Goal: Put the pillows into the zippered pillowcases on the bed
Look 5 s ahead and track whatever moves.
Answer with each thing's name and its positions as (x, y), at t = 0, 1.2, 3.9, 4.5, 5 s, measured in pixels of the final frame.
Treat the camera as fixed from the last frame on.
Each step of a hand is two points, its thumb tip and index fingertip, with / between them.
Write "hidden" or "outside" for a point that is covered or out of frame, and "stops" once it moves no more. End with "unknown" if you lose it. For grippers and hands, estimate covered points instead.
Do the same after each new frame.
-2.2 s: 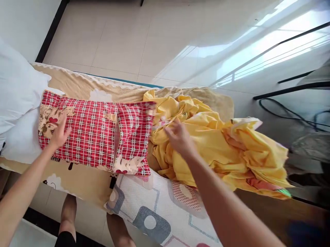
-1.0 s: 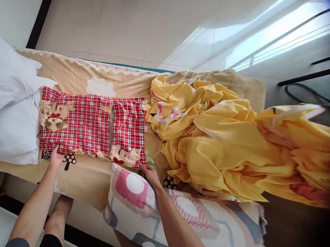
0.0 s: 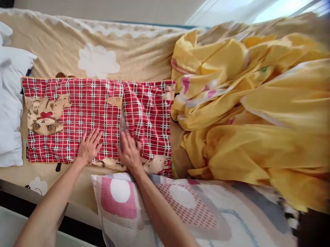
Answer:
red plaid pillowcase: (98, 122) (98, 122) (98, 122) (98, 122) (88, 119)
white pillow with pink and grey pattern: (188, 213) (188, 213) (158, 240) (166, 240) (162, 194)
left hand: (100, 143)/(101, 130) (65, 93)/(57, 83) (88, 216)/(85, 198) (108, 220)/(101, 191) unknown
right hand: (119, 145)/(122, 132) (132, 103)/(140, 89) (92, 245)/(96, 210) (112, 203)/(111, 188) unknown

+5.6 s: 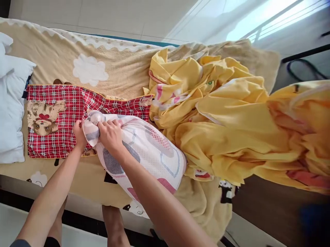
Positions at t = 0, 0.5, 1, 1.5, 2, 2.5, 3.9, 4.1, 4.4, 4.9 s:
red plaid pillowcase: (70, 117) (71, 121) (71, 120) (77, 154) (76, 138) (69, 156) (82, 139) (80, 141) (76, 143) (79, 162)
white pillow with pink and grey pattern: (140, 152) (141, 160) (163, 185) (185, 211) outside outside (69, 211) (65, 216) (57, 233) (59, 241)
left hand: (84, 121)/(83, 127) (93, 133)/(94, 135) (89, 117)/(90, 118) (125, 135)/(125, 139) (76, 157)/(75, 153) (106, 168)/(110, 168) (58, 168)/(58, 159) (54, 159)/(56, 149) (61, 160)/(64, 156) (50, 194)/(58, 189)
right hand: (101, 126)/(99, 128) (105, 136)/(103, 118) unknown

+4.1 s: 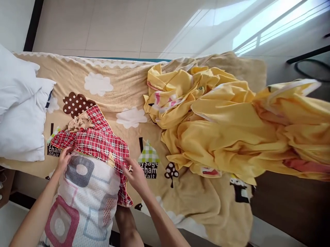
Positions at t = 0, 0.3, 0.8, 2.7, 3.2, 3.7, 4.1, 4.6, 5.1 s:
red plaid pillowcase: (94, 141) (92, 141) (95, 156) (105, 142) (106, 135) (106, 128) (106, 127) (105, 135) (106, 141)
white pillow with pink and grey pattern: (85, 199) (81, 208) (82, 218) (99, 202) (100, 195) (101, 189) (101, 198) stops
left hand: (72, 156)/(73, 148) (78, 157)/(80, 153) (70, 185)/(77, 181) (68, 167)/(67, 174) unknown
right hand: (120, 167)/(119, 162) (109, 167)/(108, 167) (125, 169)/(123, 168) (128, 193)/(126, 191) unknown

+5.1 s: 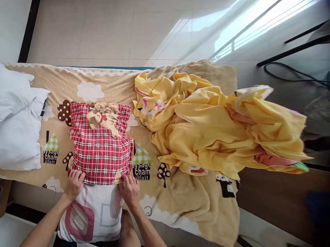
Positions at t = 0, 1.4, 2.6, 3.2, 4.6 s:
white pillow with pink and grey pattern: (94, 207) (92, 216) hidden (116, 210) (107, 210)
left hand: (78, 178)/(85, 174) (74, 179)/(75, 173) (115, 174)/(119, 173) (73, 176)/(71, 166) (80, 196)/(83, 199)

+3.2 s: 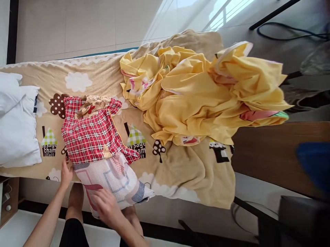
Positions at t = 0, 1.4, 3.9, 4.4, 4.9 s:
red plaid pillowcase: (92, 132) (93, 135) outside (46, 155) (34, 170)
white pillow with pink and grey pattern: (108, 182) (105, 184) hidden outside outside
left hand: (73, 165)/(70, 156) (80, 181)/(83, 183) unknown
right hand: (99, 200)/(91, 196) (92, 163)/(89, 170) unknown

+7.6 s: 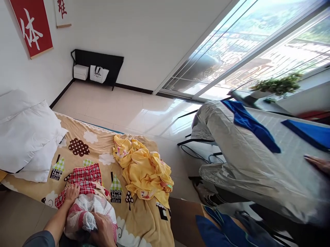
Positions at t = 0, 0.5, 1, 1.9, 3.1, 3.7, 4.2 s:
white pillow with pink and grey pattern: (90, 216) (88, 211) (86, 215) (83, 213) (82, 205) (77, 209) (85, 203)
right hand: (91, 231)/(87, 218) (82, 210)/(83, 205) (79, 209)/(82, 203) (82, 205)/(82, 206) (81, 191)/(79, 189) (83, 195)/(81, 191) (65, 224)/(63, 220)

